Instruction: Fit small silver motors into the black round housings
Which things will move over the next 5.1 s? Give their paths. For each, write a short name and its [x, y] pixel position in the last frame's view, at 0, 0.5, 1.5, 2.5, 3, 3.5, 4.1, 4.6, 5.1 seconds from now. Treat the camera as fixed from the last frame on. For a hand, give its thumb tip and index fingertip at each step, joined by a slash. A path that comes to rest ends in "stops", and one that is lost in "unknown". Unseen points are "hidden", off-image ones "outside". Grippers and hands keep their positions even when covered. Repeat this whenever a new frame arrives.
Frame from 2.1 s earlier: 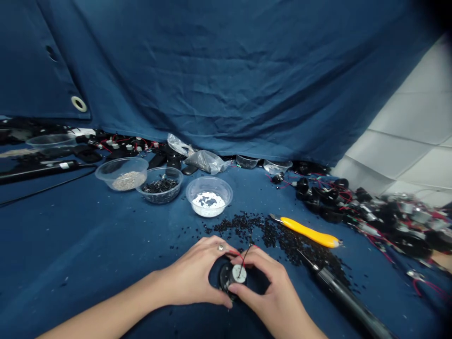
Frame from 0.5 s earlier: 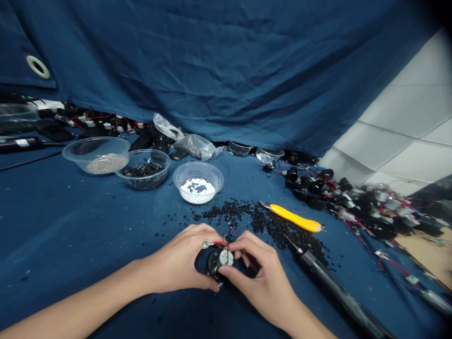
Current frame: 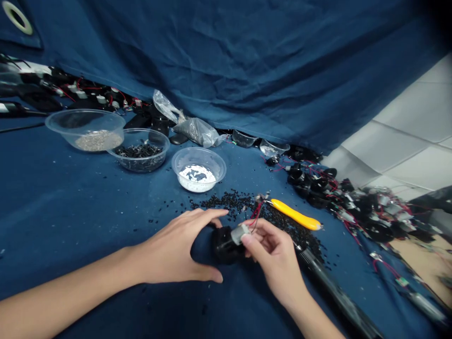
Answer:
black round housing: [225, 244] [216, 251] [215, 276] [220, 272] [220, 247] [216, 254] [217, 275] [220, 273] [218, 271]
left hand: [214, 280]/[227, 216] [227, 286]/[228, 223] outside/[239, 237] [236, 331]/[241, 243] [228, 288]/[227, 223] [210, 275]/[226, 233] [211, 300]/[241, 245] [229, 320]/[232, 247] [232, 329]/[229, 247]
right hand: [238, 238]/[237, 234] [239, 237]/[231, 238] [215, 272]/[213, 261] [225, 268]/[218, 261] [226, 254]/[228, 244] [223, 261]/[224, 248] [217, 279]/[214, 268] [218, 269]/[210, 256] [219, 268]/[217, 257]

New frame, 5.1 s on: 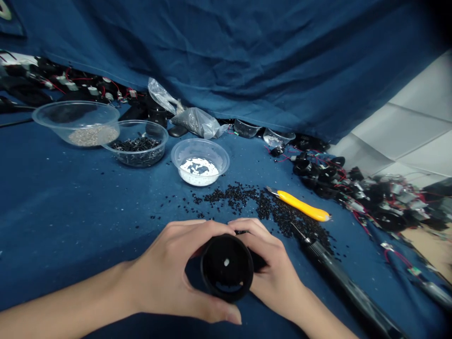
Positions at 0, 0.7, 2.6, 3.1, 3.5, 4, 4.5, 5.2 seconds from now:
black round housing: [227, 267] [223, 275] [295, 278] [301, 276] [301, 287] [283, 276] [287, 269] [225, 205]
left hand: [246, 331]/[239, 243] outside/[237, 263] unknown
right hand: [227, 263]/[225, 252] [220, 285]/[227, 286] [252, 265]/[246, 238] unknown

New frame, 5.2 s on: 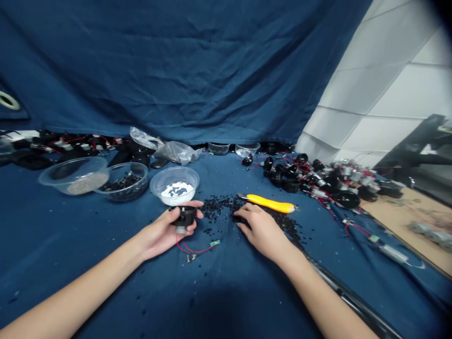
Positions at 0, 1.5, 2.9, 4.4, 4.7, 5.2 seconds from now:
black round housing: [184, 217] [183, 229] [186, 229] [187, 232] stops
left hand: [180, 210]/[199, 206] [184, 207]/[208, 213] [188, 209]/[207, 213] [190, 213]/[209, 216] stops
right hand: [240, 224]/[232, 217] [243, 206]/[245, 208] [244, 209]/[253, 223] [257, 227]/[255, 227] stops

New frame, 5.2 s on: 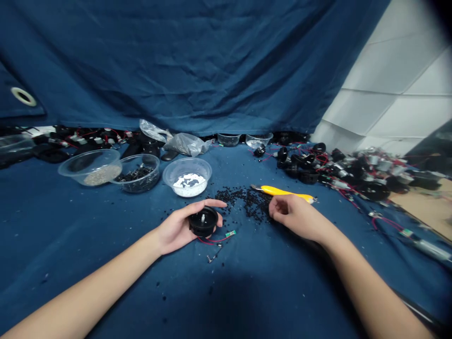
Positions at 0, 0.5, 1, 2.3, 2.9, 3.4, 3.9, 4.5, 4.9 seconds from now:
black round housing: [203, 221] [203, 223] [203, 222] [204, 222] [204, 221] [204, 222] [210, 226] [213, 232] [216, 235]
black electric screwdriver: [331, 258] [331, 258] [331, 258] [331, 258] [331, 258] [331, 258] [341, 264] [317, 296] [299, 290]
left hand: [206, 203]/[226, 206] [206, 203]/[225, 207] [206, 203]/[225, 207] [207, 204]/[225, 207] [208, 203]/[226, 206] [208, 203]/[226, 206] [227, 260]/[230, 224] [236, 256]/[230, 224] [231, 250]/[230, 227]
right hand: [277, 217]/[274, 218] [273, 215]/[271, 218] [268, 209]/[272, 219] [267, 210]/[272, 219] [265, 198]/[272, 216] [263, 200]/[272, 218] [333, 272]/[332, 248] [329, 314]/[313, 270] [305, 312]/[297, 276]

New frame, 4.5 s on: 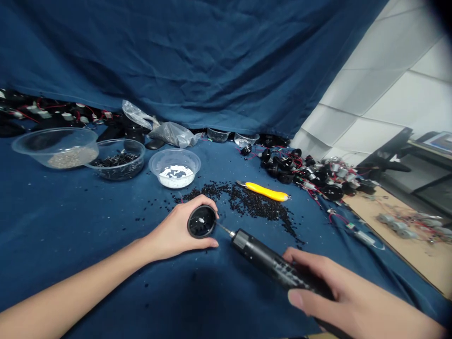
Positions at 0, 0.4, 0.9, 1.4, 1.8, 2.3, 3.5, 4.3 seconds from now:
black round housing: [201, 221] [203, 225] [204, 225] [200, 216] [198, 212] [199, 218] [202, 230] [201, 228]
black electric screwdriver: [286, 274] [274, 270] [275, 271] [288, 282] [279, 299] [275, 293] [277, 297] [268, 295]
left hand: [222, 243]/[217, 215] [216, 239]/[217, 217] [217, 242]/[217, 216] [216, 234]/[214, 203] [213, 228]/[211, 198] [212, 233]/[214, 204] [210, 246]/[219, 220] [209, 243]/[217, 218]
right hand: [293, 288]/[284, 255] [277, 287]/[271, 260] [281, 291]/[274, 260] [296, 301]/[284, 267] [288, 315]/[275, 284] [284, 311]/[275, 282] [284, 312]/[275, 288] [279, 319]/[272, 294]

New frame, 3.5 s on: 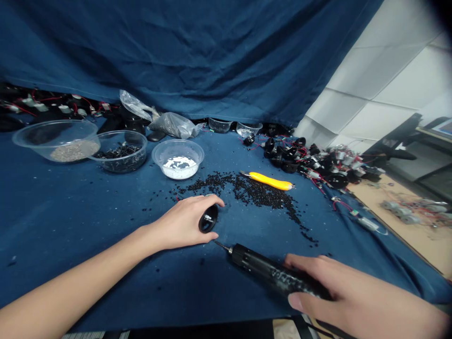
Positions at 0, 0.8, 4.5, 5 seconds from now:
black electric screwdriver: [284, 279] [275, 278] [282, 266] [274, 267]
left hand: [217, 233]/[225, 208] [216, 231]/[223, 207] [223, 227]/[219, 232] [227, 231]/[224, 232]
right hand: [291, 292]/[281, 271] [286, 298]/[278, 277] [294, 283]/[281, 276] unknown

